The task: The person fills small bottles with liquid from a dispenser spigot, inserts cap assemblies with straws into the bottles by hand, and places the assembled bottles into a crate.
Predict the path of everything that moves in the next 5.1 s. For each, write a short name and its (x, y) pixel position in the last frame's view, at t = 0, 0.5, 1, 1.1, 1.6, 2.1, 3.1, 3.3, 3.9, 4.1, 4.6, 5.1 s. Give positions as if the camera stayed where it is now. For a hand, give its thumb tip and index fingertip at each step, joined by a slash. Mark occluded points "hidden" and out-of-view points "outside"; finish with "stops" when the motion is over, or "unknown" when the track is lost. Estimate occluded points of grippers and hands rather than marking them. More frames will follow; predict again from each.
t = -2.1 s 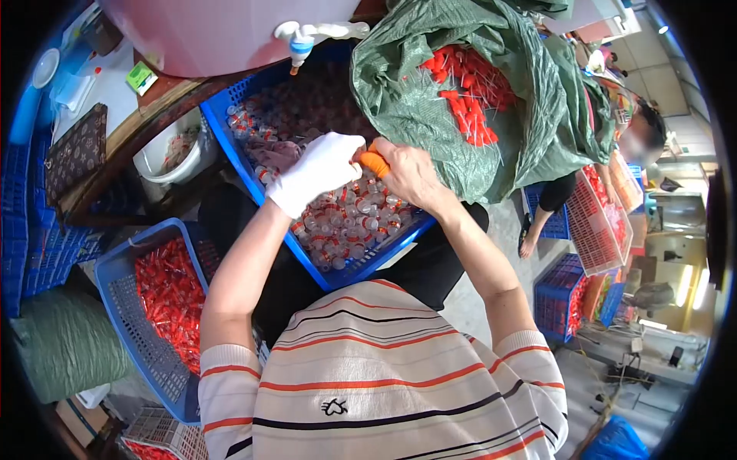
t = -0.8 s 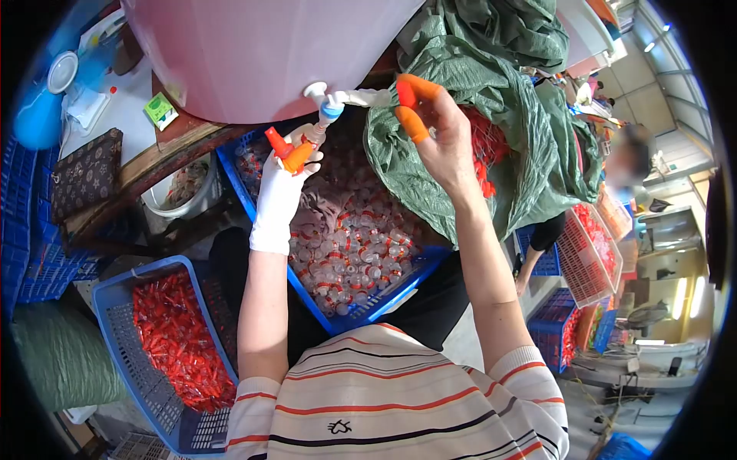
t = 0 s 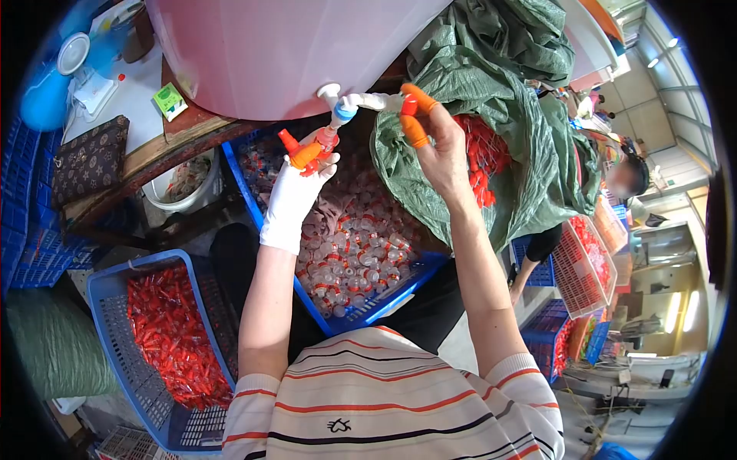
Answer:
small clear bottle: (302, 161) (304, 176) (330, 204) (333, 205) (337, 202) (342, 210) hidden hidden hidden hidden hidden hidden
red cap with straw: (288, 140) (292, 157) (329, 177) (331, 178) (346, 184) (358, 198) hidden hidden hidden hidden hidden hidden
small clear bottle: (325, 141) (326, 162) (354, 197) (355, 197) (362, 197) (366, 200) hidden hidden hidden hidden hidden hidden
red cap with straw: (409, 107) (392, 129) (374, 184) (376, 188) (383, 196) (385, 204) hidden hidden hidden hidden hidden hidden
red cap with straw: hidden hidden hidden hidden hidden hidden (459, 175) (455, 175) (427, 111) (389, 108) (389, 108) (408, 111)
left hand: (294, 145)/(320, 135) (309, 167)/(325, 154) (349, 202)/(361, 187) (350, 199)/(361, 189) (354, 200)/(363, 187) (350, 210)/(364, 187) (375, 250)/(363, 249) (366, 240)/(362, 235) (315, 160)/(323, 123) (318, 161)/(325, 129) (316, 161)/(324, 131) (313, 166)/(322, 136)
right hand: (403, 121)/(406, 98) (386, 142)/(383, 116) (371, 197)/(368, 184) (371, 200)/(369, 186) (385, 201)/(390, 196) (378, 209)/(373, 210) (461, 185)/(466, 172) (452, 184)/(456, 170) (409, 126)/(420, 103) (384, 125)/(388, 111) (384, 126)/(388, 108) (400, 120)/(403, 94)

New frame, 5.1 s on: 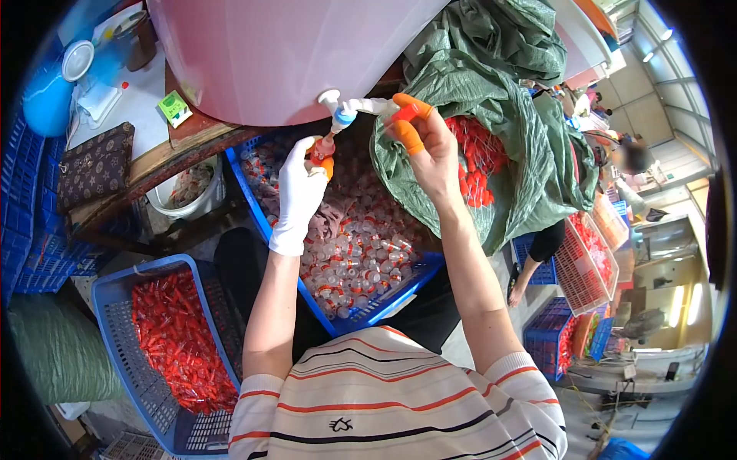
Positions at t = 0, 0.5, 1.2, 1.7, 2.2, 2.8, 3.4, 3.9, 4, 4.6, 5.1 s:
small clear bottle: (321, 151) (349, 190) (356, 219) (361, 218) (361, 226) (347, 229) (302, 171) (307, 166) (306, 166) (303, 168) (338, 200)
red cap with straw: (404, 114) (365, 178) (380, 215) (378, 214) (373, 226) (355, 219) (288, 150) (293, 146) (292, 146) (291, 149) (332, 174)
small clear bottle: hidden hidden hidden hidden hidden hidden (321, 149) (328, 147) (328, 147) (324, 149) (361, 193)
red cap with straw: hidden hidden hidden hidden hidden (467, 170) (416, 117) (385, 114) (384, 114) (401, 108) (376, 175)
left hand: (315, 169)/(323, 140) (344, 206)/(348, 176) (350, 233)/(363, 208) (360, 227)/(368, 203) (358, 230)/(360, 216) (348, 228)/(346, 222) (316, 160)/(322, 144) (308, 149)/(326, 136) (307, 151)/(324, 136) (304, 155)/(319, 141) (347, 192)/(364, 179)
right hand: (397, 123)/(399, 99) (363, 189)/(359, 176) (381, 223)/(378, 211) (380, 216)/(390, 211) (371, 231)/(381, 220) (464, 174)/(469, 167) (410, 133)/(414, 109) (383, 130)/(385, 114) (381, 130)/(383, 115) (399, 122)/(401, 106) (378, 180)/(367, 166)

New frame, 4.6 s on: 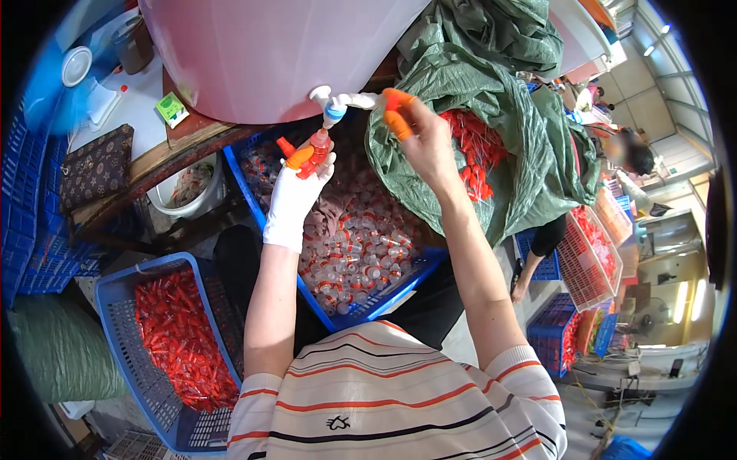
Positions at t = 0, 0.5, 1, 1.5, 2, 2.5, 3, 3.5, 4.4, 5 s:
small clear bottle: (298, 164) (332, 195) (334, 195) (308, 224) hidden hidden hidden hidden hidden hidden
red cap with straw: (286, 146) (326, 169) (338, 176) (324, 212) hidden hidden hidden hidden hidden hidden
small clear bottle: (319, 145) (354, 188) (362, 193) (322, 213) hidden hidden hidden hidden hidden hidden
red cap with straw: (391, 101) (368, 169) (384, 191) (348, 210) hidden hidden hidden hidden hidden hidden
small clear bottle: hidden hidden hidden hidden hidden (358, 206) (316, 137) (320, 140) (343, 176) (359, 200)
red cap with straw: hidden hidden hidden hidden (463, 171) (467, 156) (408, 106) (377, 110) (371, 138) (407, 176)
left hand: (299, 151)/(314, 138) (341, 187)/(358, 174) (350, 191)/(359, 181) (327, 219)/(324, 200) (276, 241)/(272, 225) (353, 217)/(352, 198) (299, 149)/(309, 130) (300, 146)/(315, 132) (328, 184)/(337, 170) (355, 212)/(359, 193)
right hand: (389, 116)/(391, 100) (370, 174)/(359, 160) (383, 200)/(389, 186) (377, 211)/(374, 198) (454, 185)/(464, 177) (458, 166)/(464, 147) (396, 121)/(403, 100) (373, 126)/(376, 112) (366, 147)/(360, 131) (378, 203)/(384, 176)

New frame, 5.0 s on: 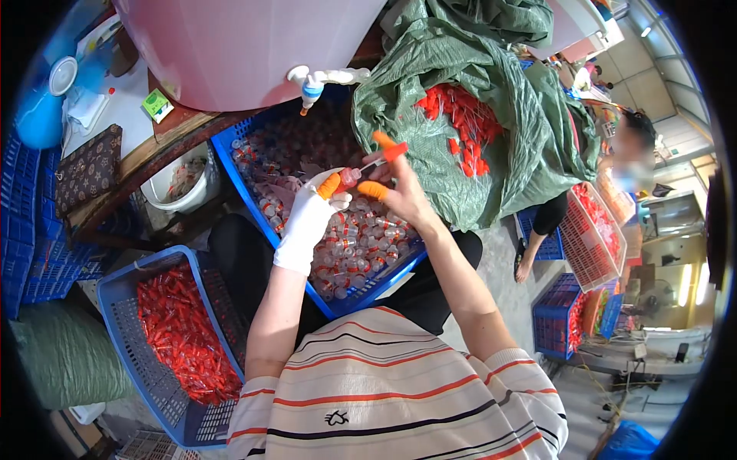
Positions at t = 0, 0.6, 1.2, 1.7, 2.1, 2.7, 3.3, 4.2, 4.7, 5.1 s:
small clear bottle: (347, 179) (351, 189) (329, 215) (316, 201) (337, 218) (389, 252) (386, 248) (283, 163) (282, 148) (284, 148)
red cap with straw: (394, 152) hidden hidden (340, 174) (390, 212) (405, 252) (396, 246) (265, 152) (264, 133) (265, 133)
small clear bottle: hidden hidden hidden hidden hidden hidden hidden (296, 147) (300, 123) (301, 123)
red cap with straw: hidden hidden hidden hidden hidden hidden hidden (445, 104) (357, 81) (357, 82)
left hand: (343, 192)/(346, 172) (348, 198)/(349, 176) (325, 230)/(322, 204) (310, 210)/(311, 193) (341, 233)/(337, 207) (383, 256)/(388, 241) (382, 256)/(381, 243) (278, 149)/(290, 137) (281, 136)/(295, 122) (278, 130)/(295, 114)
right hand: (365, 181)/(370, 153) (363, 184)/(360, 166) (294, 211)/(284, 201) (339, 182)/(340, 173) (390, 222)/(394, 208) (403, 257)/(404, 250) (395, 253)/(391, 243) (438, 116)/(444, 101) (352, 93)/(351, 76) (356, 97)/(351, 81)

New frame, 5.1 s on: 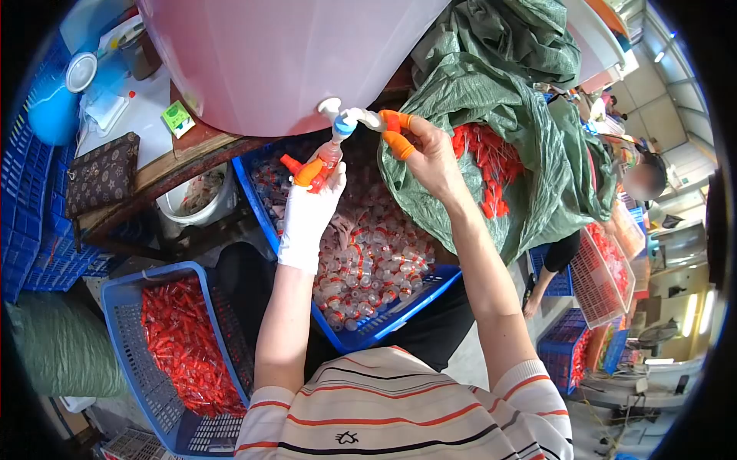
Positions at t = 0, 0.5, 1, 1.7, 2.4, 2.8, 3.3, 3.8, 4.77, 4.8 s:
small clear bottle: (309, 181) (309, 181) (339, 212) (362, 220) (355, 229) hidden hidden hidden hidden hidden
red cap with straw: (290, 163) (290, 165) (328, 190) (359, 201) (368, 223) hidden hidden hidden hidden hidden
small clear bottle: (328, 156) (328, 158) (366, 198) (388, 219) (379, 219) hidden hidden hidden hidden hidden
red cap with straw: (390, 121) (394, 119) (387, 175) (408, 219) (400, 221) hidden hidden hidden hidden hidden
red cap with straw: hidden hidden hidden hidden hidden hidden hidden (473, 197) (389, 120) (389, 119)
left hand: (304, 162)/(322, 146) (308, 165)/(323, 151) (354, 208)/(364, 195) (381, 217)/(385, 207) (371, 227)/(376, 207) (165, 306)/(153, 301) (391, 266)/(393, 250) (388, 259)/(394, 238) (328, 172)/(327, 146) (330, 171)/(329, 147)
right hand: (388, 137)/(384, 119) (394, 136)/(395, 116) (389, 186)/(377, 168) (406, 228)/(412, 216) (410, 226)/(408, 221) (489, 200)/(507, 187) (490, 204)/(496, 189) (473, 204)/(477, 198) (386, 135)/(386, 120) (385, 136)/(386, 121)

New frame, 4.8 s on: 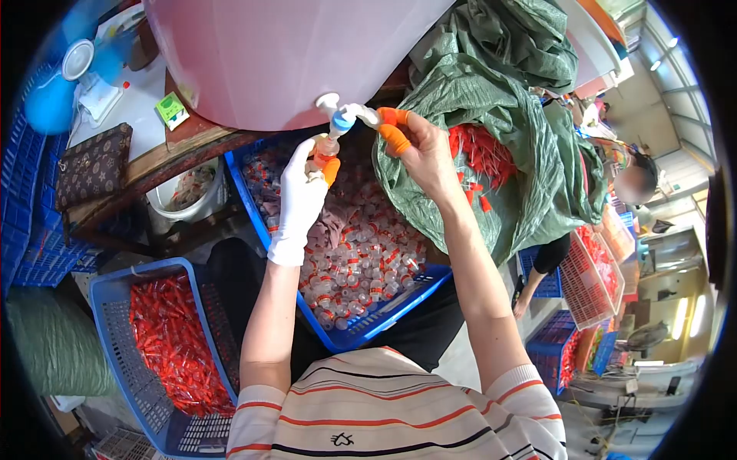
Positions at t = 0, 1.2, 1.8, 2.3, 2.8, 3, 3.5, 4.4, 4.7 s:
small clear bottle: (325, 149) (364, 203) (373, 217) (375, 229) (378, 233) (377, 244) (380, 245) (312, 205) (297, 180)
red cap with straw: (387, 116) (390, 160) (393, 203) (403, 235) (412, 224) (400, 239) (395, 244) (293, 192) (276, 168)
small clear bottle: hidden hidden hidden hidden hidden hidden hidden (332, 188) (317, 156)
red cap with straw: hidden hidden hidden hidden hidden hidden hidden (463, 191) (426, 146)
left hand: (325, 168)/(324, 143) (357, 216)/(370, 195) (372, 230)/(381, 211) (369, 241)/(383, 219) (367, 248)/(382, 225) (370, 255)/(386, 232) (379, 251)/(384, 230) (305, 197)/(317, 187) (293, 171)/(307, 151)
right hand: (383, 133)/(384, 119) (392, 168)/(376, 155) (395, 214)/(380, 199) (401, 234)/(396, 217) (409, 234)/(410, 217) (403, 245)/(402, 234) (394, 250)/(399, 237) (454, 205)/(460, 189) (413, 160)/(418, 135)

